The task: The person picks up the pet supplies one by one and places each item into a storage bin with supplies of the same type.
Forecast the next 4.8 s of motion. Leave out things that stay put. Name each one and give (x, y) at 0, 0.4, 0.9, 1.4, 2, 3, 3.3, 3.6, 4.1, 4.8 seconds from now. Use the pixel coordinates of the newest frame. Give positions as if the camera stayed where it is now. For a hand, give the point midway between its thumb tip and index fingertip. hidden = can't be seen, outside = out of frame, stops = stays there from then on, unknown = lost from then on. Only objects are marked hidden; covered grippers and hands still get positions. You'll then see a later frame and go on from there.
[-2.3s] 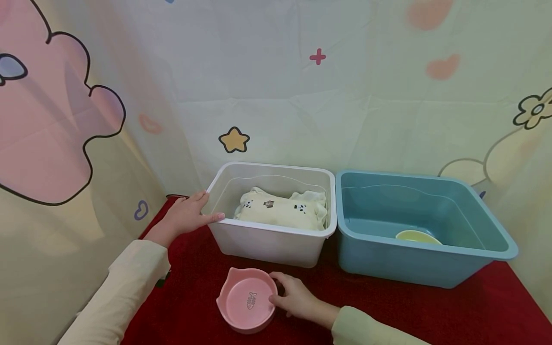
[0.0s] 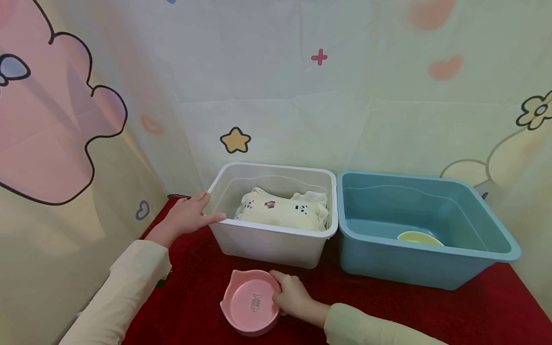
pink cat-eared pet bowl: (252, 302) (256, 304) (260, 308) (262, 309) (266, 309) (272, 309) (273, 309) (275, 309) stops
right hand: (276, 275) (280, 278) (283, 280) (285, 282) (288, 282) (293, 281) (294, 282) stops

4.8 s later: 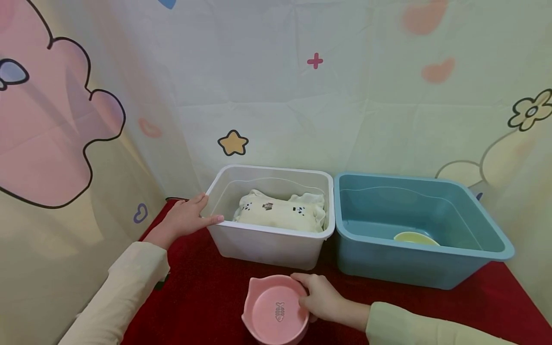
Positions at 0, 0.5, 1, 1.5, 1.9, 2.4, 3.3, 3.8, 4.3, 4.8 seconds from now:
pink cat-eared pet bowl: (276, 310) (279, 308) (282, 308) (285, 306) (287, 305) (291, 302) (297, 296) (299, 295) (304, 292) (306, 289)
right hand: (295, 282) (298, 279) (300, 278) (303, 276) (303, 275) (307, 271) (312, 265) (315, 264) (319, 261) (322, 258)

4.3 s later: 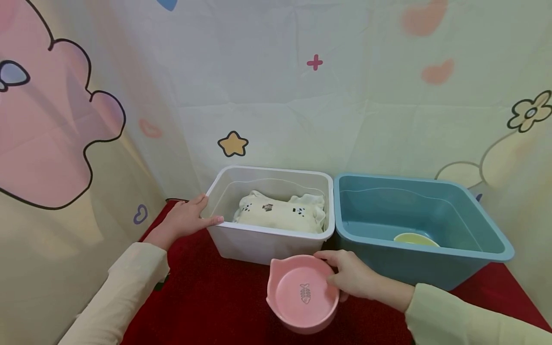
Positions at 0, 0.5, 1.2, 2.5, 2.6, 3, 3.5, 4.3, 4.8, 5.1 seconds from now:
pink cat-eared pet bowl: (304, 293) (306, 290) (312, 285) (322, 280) (322, 279) (326, 274) (328, 272) (333, 261) (335, 255) (337, 250)
right hand: (319, 262) (322, 259) (326, 254) (335, 248) (336, 248) (337, 243) (341, 240) (347, 230) (350, 226) (352, 221)

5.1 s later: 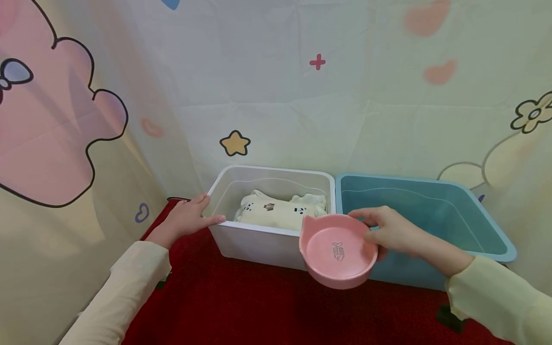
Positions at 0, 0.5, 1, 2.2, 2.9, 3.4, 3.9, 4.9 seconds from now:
pink cat-eared pet bowl: (339, 250) (341, 245) (347, 240) (354, 229) (358, 223) (357, 221) (361, 214) (370, 209)
right hand: (354, 221) (356, 218) (361, 213) (366, 205) (369, 200) (369, 198) (372, 192) (380, 188)

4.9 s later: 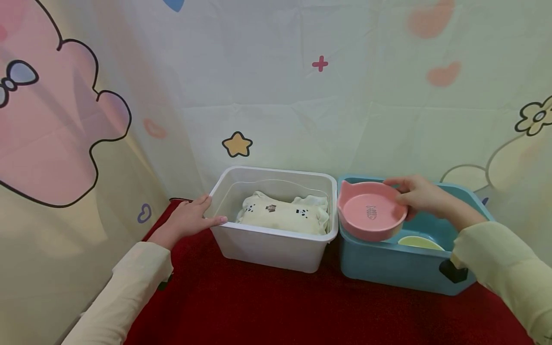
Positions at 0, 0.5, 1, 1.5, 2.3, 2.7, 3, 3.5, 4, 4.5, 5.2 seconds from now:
pink cat-eared pet bowl: (373, 211) (377, 208) (378, 205) (379, 205) (379, 210) (379, 210) (380, 209) (380, 207) (381, 207) stops
right hand: (383, 190) (387, 189) (390, 188) (392, 188) (392, 191) (392, 192) (392, 191) stops

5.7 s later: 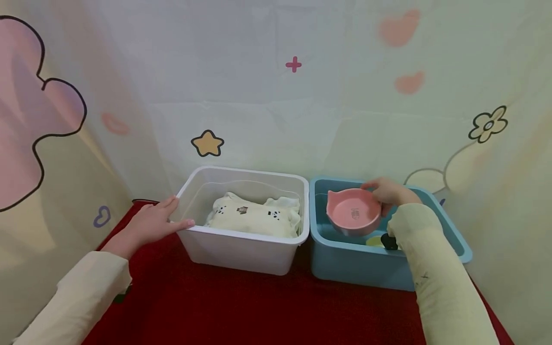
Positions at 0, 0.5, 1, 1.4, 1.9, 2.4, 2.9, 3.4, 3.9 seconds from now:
pink cat-eared pet bowl: (354, 212) (354, 213) (354, 212) (351, 215) (350, 218) (348, 220) (345, 221) stops
right hand: (364, 193) (362, 193) (363, 193) (358, 197) (357, 199) (355, 200) (353, 200) (351, 201) (349, 202)

